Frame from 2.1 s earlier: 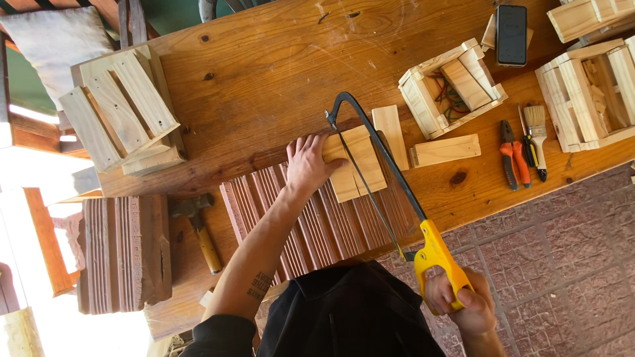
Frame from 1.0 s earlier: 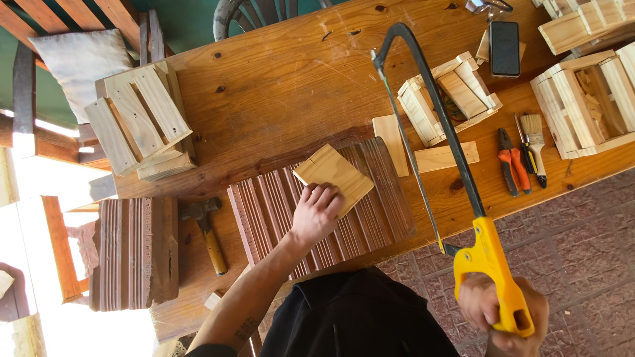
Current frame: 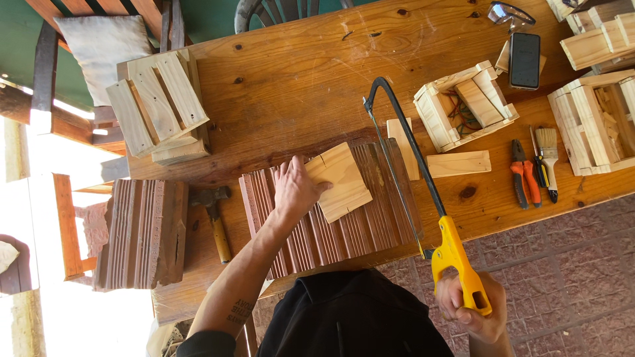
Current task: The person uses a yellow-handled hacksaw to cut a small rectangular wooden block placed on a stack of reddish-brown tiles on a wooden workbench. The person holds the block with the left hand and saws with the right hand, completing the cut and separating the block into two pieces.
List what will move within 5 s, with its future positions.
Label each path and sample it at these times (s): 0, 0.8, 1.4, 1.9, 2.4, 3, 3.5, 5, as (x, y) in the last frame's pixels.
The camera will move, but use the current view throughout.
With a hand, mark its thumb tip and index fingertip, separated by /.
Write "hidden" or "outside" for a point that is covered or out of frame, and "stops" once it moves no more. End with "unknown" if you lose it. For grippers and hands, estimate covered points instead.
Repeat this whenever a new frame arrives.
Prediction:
yellow-handled hacksaw: (431, 186) (450, 187) (473, 187) (433, 173) (388, 180) (369, 177) (396, 195) (386, 144)
small rectangular wooden block: (336, 181) (344, 188) (368, 202) (355, 168) (353, 163) (360, 162) (360, 167) (363, 172)
left hand: (335, 184)/(304, 160) (325, 200)/(359, 177) (355, 197)/(346, 187) (336, 173)/(341, 163) (352, 173)/(340, 169) (348, 170)/(346, 166) (352, 174)/(346, 169) (354, 183)/(350, 174)
right hand: (460, 311)/(459, 308) (475, 314)/(469, 310) (488, 313)/(479, 308) (448, 307)/(449, 307) (409, 303)/(417, 304) (383, 289)/(403, 299) (412, 316)/(430, 325) (379, 240)/(382, 245)

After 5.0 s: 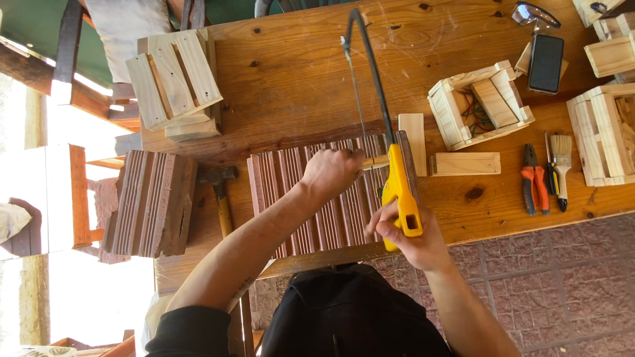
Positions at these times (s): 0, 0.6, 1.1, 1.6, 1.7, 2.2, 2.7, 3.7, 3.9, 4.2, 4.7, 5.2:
yellow-handled hacksaw: (389, 134) (392, 150) (390, 171) (417, 283) (410, 264) (395, 216) (420, 245) (425, 244) (441, 258) (422, 227) (421, 216) (446, 276)
small rectangular wooden block: (365, 164) (366, 170) (369, 174) (369, 174) (370, 178) (368, 176) (368, 175) (381, 169) (383, 176) (386, 173) (387, 169) (385, 168)
left hand: (355, 173)/(353, 165) (357, 194)/(351, 187) (353, 189)/(349, 184) (344, 183)/(345, 189) (349, 188)/(348, 189) (343, 183)/(347, 191) (346, 194)/(344, 190) (356, 176)/(353, 185) (358, 182)/(360, 185) (358, 184)/(363, 185) (362, 181)/(360, 179) (357, 177)/(361, 181)
right hand: (374, 227)/(377, 233) (377, 239)/(384, 254) (371, 266)/(377, 279) outside outside (385, 318)/(393, 333) outside outside outside (412, 343)/outside (403, 313)/(417, 340) outside

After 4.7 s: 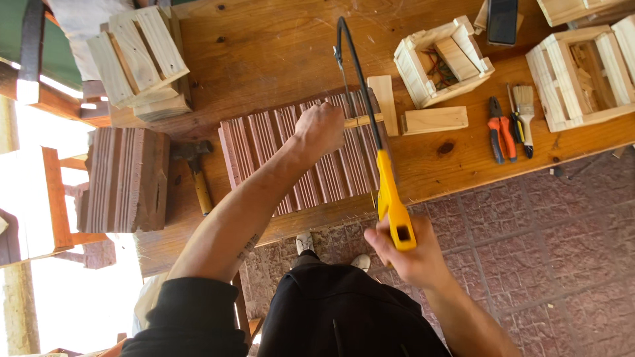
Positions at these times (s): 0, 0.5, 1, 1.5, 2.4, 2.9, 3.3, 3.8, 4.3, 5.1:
yellow-handled hacksaw: (377, 141) (407, 197) (387, 154) (380, 150) (375, 117) (390, 177) (367, 106) (403, 211) (407, 180) (410, 208)
left hand: (331, 137)/(329, 135) (326, 133)/(330, 136) (334, 146)/(341, 145) (333, 144)/(332, 141) (335, 142)/(334, 141) (328, 144)/(331, 143) (330, 142)/(335, 148) (328, 134)/(332, 138) stops
right hand: (367, 235)/(383, 259) (412, 327)/(427, 335) (395, 248)/(403, 251) (379, 251)/(390, 270) (370, 208)/(380, 219) (398, 287)/(403, 274) (363, 189)/(371, 198) (400, 329)/(415, 341) (421, 299)/(439, 300) (407, 322)/(420, 334)

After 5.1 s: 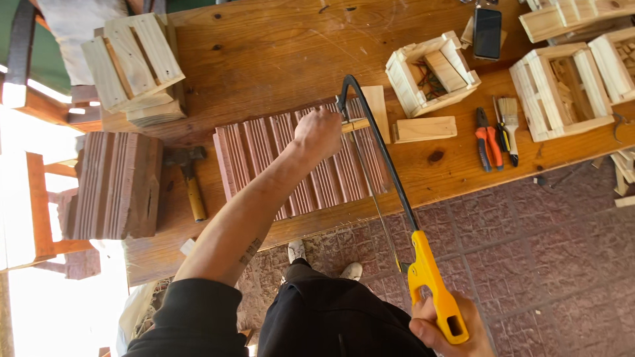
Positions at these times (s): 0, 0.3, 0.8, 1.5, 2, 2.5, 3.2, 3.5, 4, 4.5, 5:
yellow-handled hacksaw: (408, 210) (409, 173) (376, 120) (380, 149) (382, 169) (388, 153) (415, 207) (374, 131) (381, 165) (399, 151) (387, 136)
small rectangular wooden block: (348, 126) (346, 127) (351, 131) (351, 139) (347, 123) (350, 133) (349, 129) (350, 136) (348, 135) (355, 132) (347, 122)
left hand: (329, 140)/(329, 139) (330, 140)/(330, 141) (332, 134)/(334, 141) (335, 154)/(337, 154) (333, 136)/(332, 136) (333, 149)/(333, 146) (328, 139)/(330, 140) (333, 146)/(338, 151) (325, 142)/(330, 148) (333, 139)/(337, 140) (338, 108)/(341, 114)
right hand: (407, 322)/(419, 334) (413, 262)/(425, 276) (372, 212)/(377, 214) (382, 238)/(394, 250) (381, 272)/(389, 280) (399, 232)/(411, 257) (418, 322)/(426, 328) (390, 210)/(386, 209) (380, 262)/(384, 267) (403, 238)/(411, 257) (386, 216)/(397, 237)

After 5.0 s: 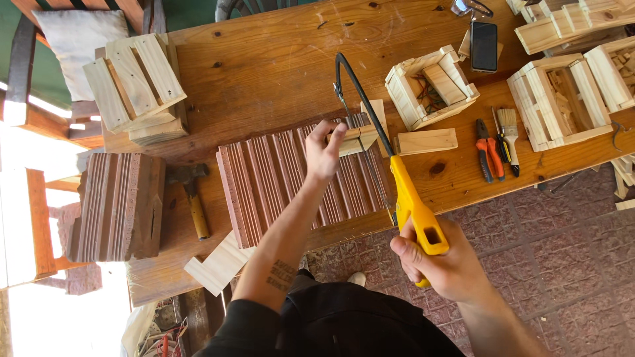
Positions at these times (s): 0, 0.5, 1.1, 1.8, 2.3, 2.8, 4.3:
yellow-handled hacksaw: (394, 161) (375, 120) (381, 130) (383, 165) (378, 197) (379, 196) (385, 212)
small rectangular wooden block: (351, 141) (357, 146) (358, 152) (356, 174) (354, 189) (355, 188) (362, 194)
left hand: (342, 127)/(345, 133) (340, 132)/(341, 146) (340, 138)/(342, 149) (357, 193)/(355, 186) (347, 204)/(331, 191) (359, 213)/(345, 176) (355, 189)/(352, 176)
right hand: (395, 241)/(406, 263) (366, 186)/(382, 212) (360, 214)/(366, 231) (381, 253)/(387, 265) (377, 275)/(386, 285) (376, 278)/(385, 287) (377, 294)/(387, 299)

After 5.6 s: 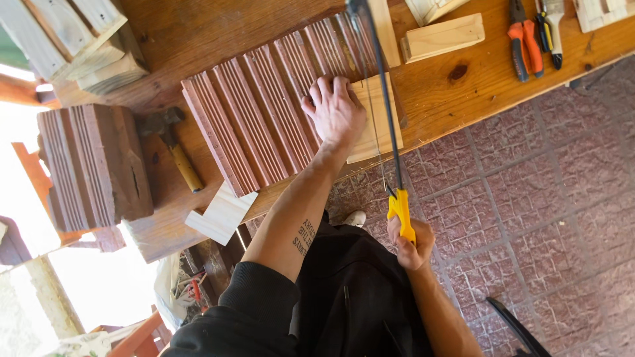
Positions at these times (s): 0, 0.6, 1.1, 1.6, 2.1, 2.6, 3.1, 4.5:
yellow-handled hacksaw: (394, 147) (400, 130) (388, 135) (392, 121) (394, 131) (396, 141) (390, 109) (388, 103)
left hand: (349, 91)/(347, 88) (353, 90)/(336, 68) (349, 87)/(339, 68) (351, 96)/(348, 75) (351, 92)/(345, 79) (354, 90)/(349, 84) (351, 88)/(344, 78) (351, 86)/(343, 81)
right hand: (399, 240)/(394, 242) (405, 222)/(401, 235) (406, 226)/(396, 239) (409, 218)/(402, 232) (412, 225)/(407, 240) (416, 234)/(411, 249) (409, 196)/(405, 214) (403, 195)/(397, 217)

